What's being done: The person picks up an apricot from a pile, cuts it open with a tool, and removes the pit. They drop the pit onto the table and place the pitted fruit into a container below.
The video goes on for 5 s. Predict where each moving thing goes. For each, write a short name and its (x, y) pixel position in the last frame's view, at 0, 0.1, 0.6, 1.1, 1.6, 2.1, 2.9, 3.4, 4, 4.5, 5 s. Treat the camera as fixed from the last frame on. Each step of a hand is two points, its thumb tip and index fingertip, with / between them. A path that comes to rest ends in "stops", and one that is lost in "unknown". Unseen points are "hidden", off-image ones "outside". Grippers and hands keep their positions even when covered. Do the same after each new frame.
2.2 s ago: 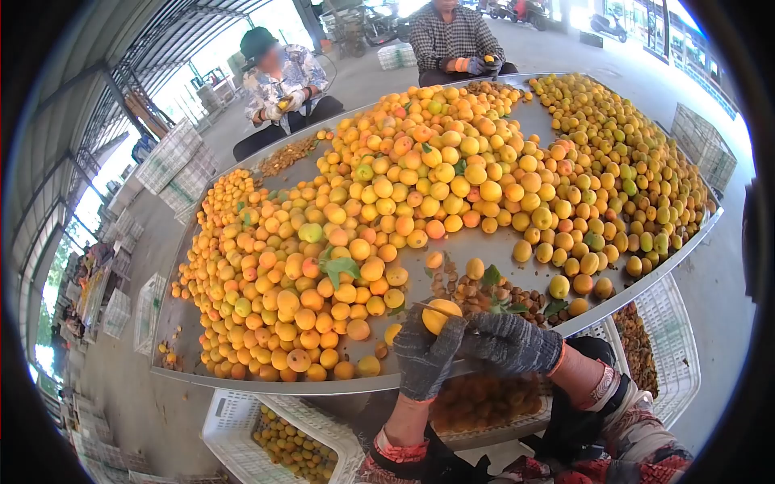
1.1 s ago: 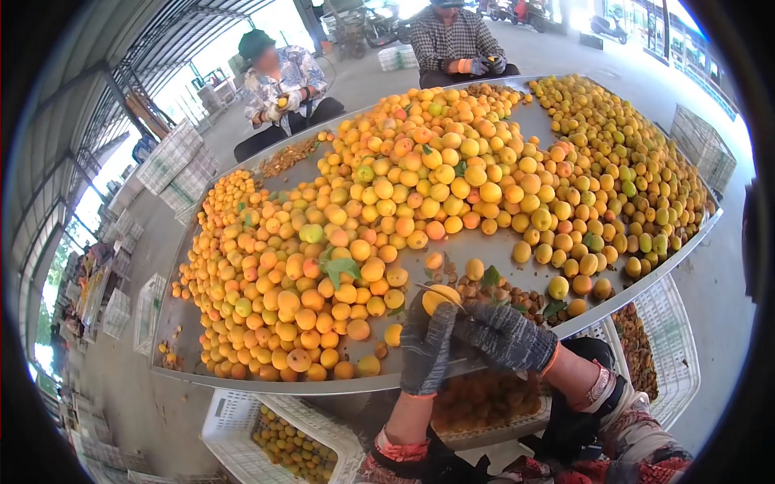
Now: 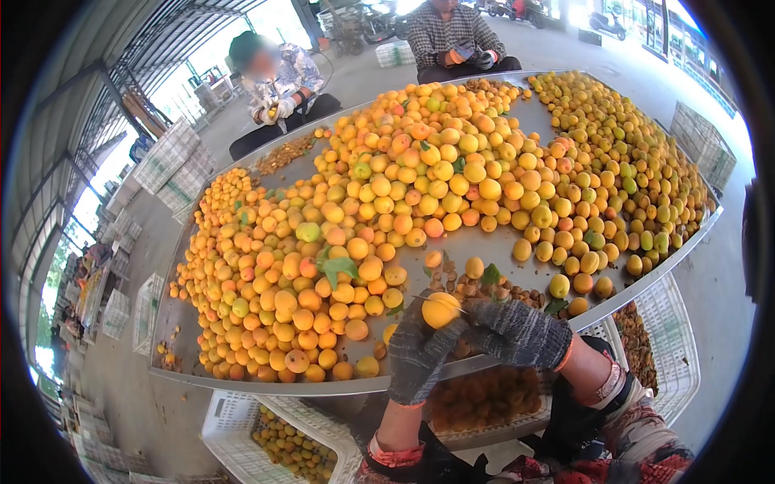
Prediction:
curved pitting knife with red handle: (460, 311) (466, 315) (460, 330) (463, 323) (463, 321) (462, 311) (464, 310) (460, 309) (456, 318) (462, 310) (450, 312)
yellow apricot: (441, 310) (447, 313) (443, 326) (447, 320) (446, 318) (445, 310) (450, 311) (443, 313) (440, 310) (445, 308) (434, 304)
left hand: (451, 321)/(440, 299) (462, 327)/(446, 299) (453, 330)/(438, 304) (462, 325)/(441, 300) (463, 324)/(445, 304) (460, 314)/(447, 298) (461, 314)/(453, 302) (454, 314)/(441, 305) (441, 311)/(440, 306) (459, 312)/(449, 298) (434, 310)/(423, 294)
right hand: (480, 337)/(466, 315) (481, 340)/(469, 319) (477, 363)/(458, 341) (476, 352)/(462, 335) (479, 351)/(465, 333) (473, 345)/(461, 325) (476, 348)/(462, 330) (467, 342)/(453, 335) (465, 343)/(453, 330) (474, 343)/(462, 329) (457, 339)/(444, 323)

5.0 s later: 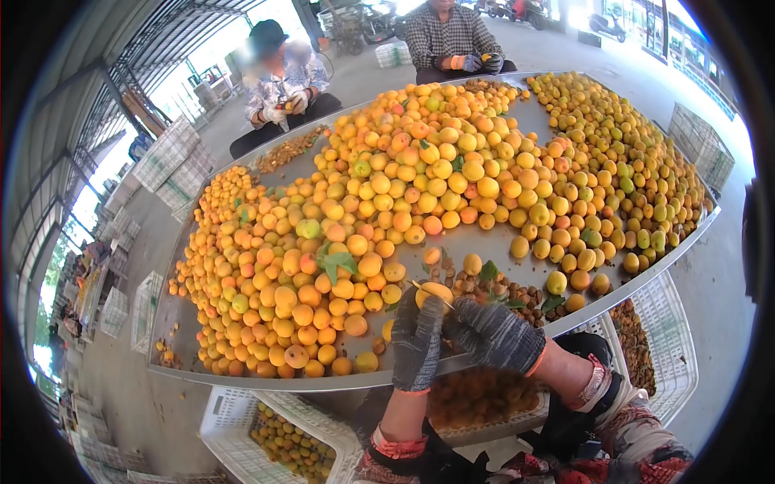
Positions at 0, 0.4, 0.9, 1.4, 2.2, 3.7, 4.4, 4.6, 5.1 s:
left hand: (434, 303)/(422, 288) (416, 295)/(422, 291) (427, 298)/(429, 292) (430, 302)/(428, 297) (418, 302)/(426, 297) (426, 302)/(424, 294) (417, 304)/(425, 299) (417, 306)/(420, 297) (435, 312)/(424, 302)
right hand: (456, 333)/(443, 317) (455, 340)/(444, 316) (460, 331)/(451, 310) (470, 332)/(455, 320) (455, 336)/(451, 314) (472, 341)/(455, 319) (461, 348)/(444, 322) (451, 341)/(436, 316) (459, 340)/(443, 326)

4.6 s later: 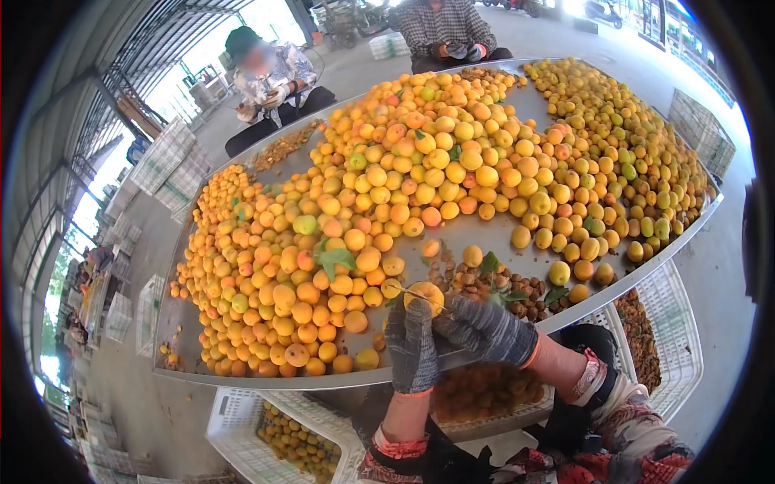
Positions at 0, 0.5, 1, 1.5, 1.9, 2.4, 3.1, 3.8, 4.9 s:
curved pitting knife with red handle: (441, 307) (441, 306) (453, 319) (454, 314) (463, 316) (465, 314) (451, 306) (464, 311) (469, 311)
yellow apricot: (424, 300) (421, 301) (436, 311) (439, 307) (449, 311) (450, 308) (434, 302) (450, 309) (427, 296)
left hand: (414, 303)/(418, 292) (434, 308)/(423, 298) (440, 313)/(436, 299) (445, 313)/(438, 302) (454, 321)/(444, 304) (457, 321)/(447, 302) (443, 309)/(434, 296) (456, 318)/(445, 299) (399, 295)/(429, 293)
right hand: (452, 337)/(436, 311) (460, 336)/(442, 322) (477, 345)/(458, 328) (460, 340)/(452, 289) (473, 336)/(458, 287) (476, 336)/(461, 295) (469, 339)/(461, 308) (469, 344)/(453, 290) (489, 346)/(482, 318)

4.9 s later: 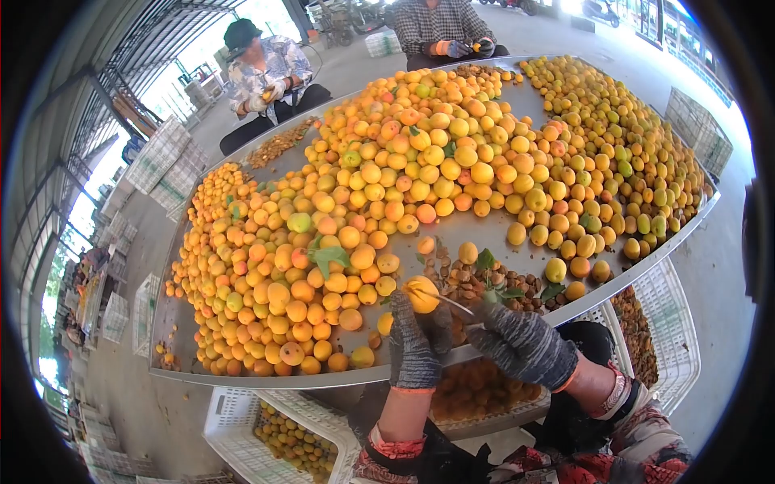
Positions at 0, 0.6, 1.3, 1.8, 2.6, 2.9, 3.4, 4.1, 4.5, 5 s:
curved pitting knife with red handle: (464, 309) (452, 308) (455, 314) (459, 309) (468, 314) (468, 308) (504, 291) (483, 291) (516, 274) (515, 353)
yellow apricot: (421, 294) (433, 298) (433, 306) (438, 298) (457, 305) (456, 300) (445, 304) (465, 303) (459, 301) (443, 295)
yellow apricot half: hidden hidden hidden hidden hidden hidden hidden hidden (494, 271) (503, 362)
left hand: (393, 293)/(423, 290) (412, 298)/(429, 294) (434, 321)/(427, 305) (440, 313)/(432, 297) (454, 323)/(448, 309) (451, 314)/(450, 303) (438, 309)/(442, 304) (463, 319)/(461, 304) (451, 300)/(460, 282) (428, 292)/(438, 281)
right hand: (485, 344)/(477, 316) (465, 338)/(457, 315) (475, 340)/(457, 322) (471, 339)/(462, 324) (476, 334)/(464, 288) (474, 332)/(460, 286) (490, 331)/(480, 290) (475, 308)/(473, 280) (504, 263)/(493, 257) (513, 368)/(500, 342)

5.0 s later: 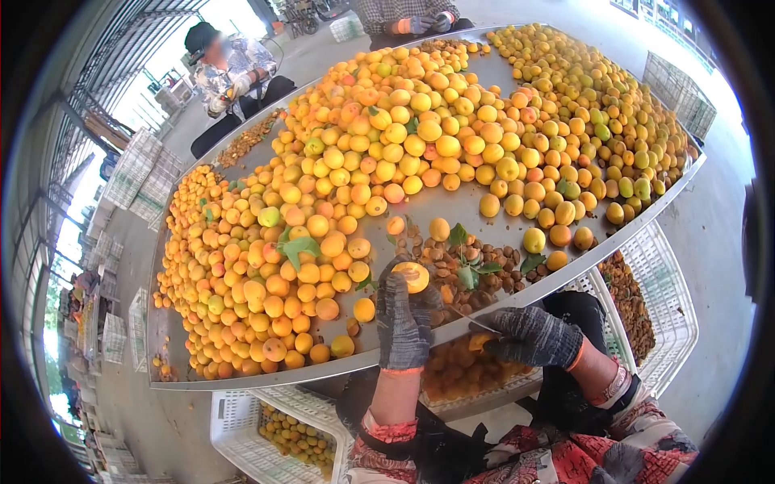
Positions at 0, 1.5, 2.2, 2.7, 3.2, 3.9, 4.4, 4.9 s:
curved pitting knife with red handle: (494, 332) (461, 208) (453, 209) (452, 211) (433, 211) (460, 207) (429, 216) (466, 206)
yellow apricot: (411, 277) (426, 294) (427, 293) (429, 296) (433, 291) (422, 288) (426, 293) (416, 282)
left hand: (394, 276)/(406, 263) (407, 276)/(419, 279) (433, 294)/(407, 266) (439, 298)/(415, 267) (428, 289)/(419, 268) (416, 288)/(398, 264) (426, 271)/(428, 268) (393, 266)/(411, 265)
right hand: (494, 347)/(477, 322) (451, 208)/(429, 198) (449, 201)/(437, 195) (441, 211)/(438, 208) (419, 220)/(410, 213) (441, 201)/(439, 195) (413, 216)/(408, 210) (443, 219)/(439, 198)

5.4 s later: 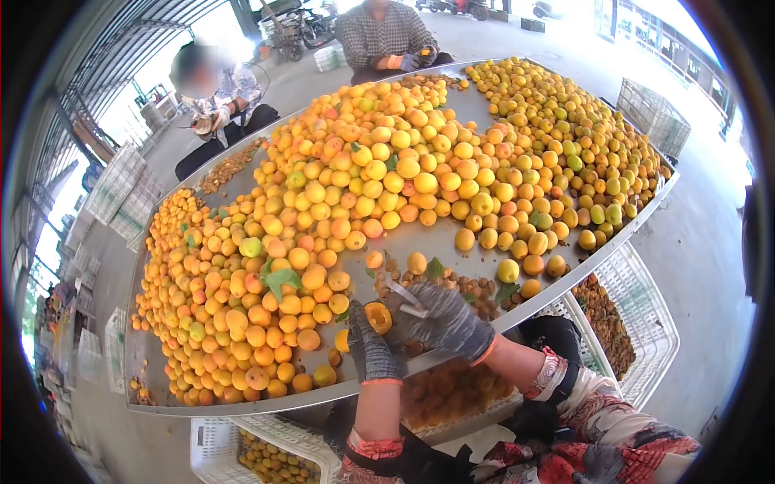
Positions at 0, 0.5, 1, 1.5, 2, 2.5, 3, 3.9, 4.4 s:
curved pitting knife with red handle: (415, 306) (439, 275) (371, 227) (380, 284) (401, 284) (395, 298) (397, 296) stops
reddish-orange apricot: (372, 227) (372, 227) (367, 260) (361, 298) (358, 307) (361, 304) (351, 303) (368, 303) (371, 303)
left hand: (353, 304)/(381, 299) (460, 377)/(449, 353) (423, 346)/(421, 328) (356, 313)/(349, 301) (362, 318)/(344, 294) (364, 319)/(341, 289) (335, 315)/(344, 290) (361, 314)/(367, 301) (366, 314)/(368, 297)
right hand: (403, 326)/(398, 303) (431, 278)/(419, 271) (369, 235)/(372, 215) (371, 320)/(360, 288) (410, 317)/(402, 281) (409, 326)/(398, 294) (409, 325)/(398, 295) (415, 331)/(397, 315) (411, 330)/(400, 307)

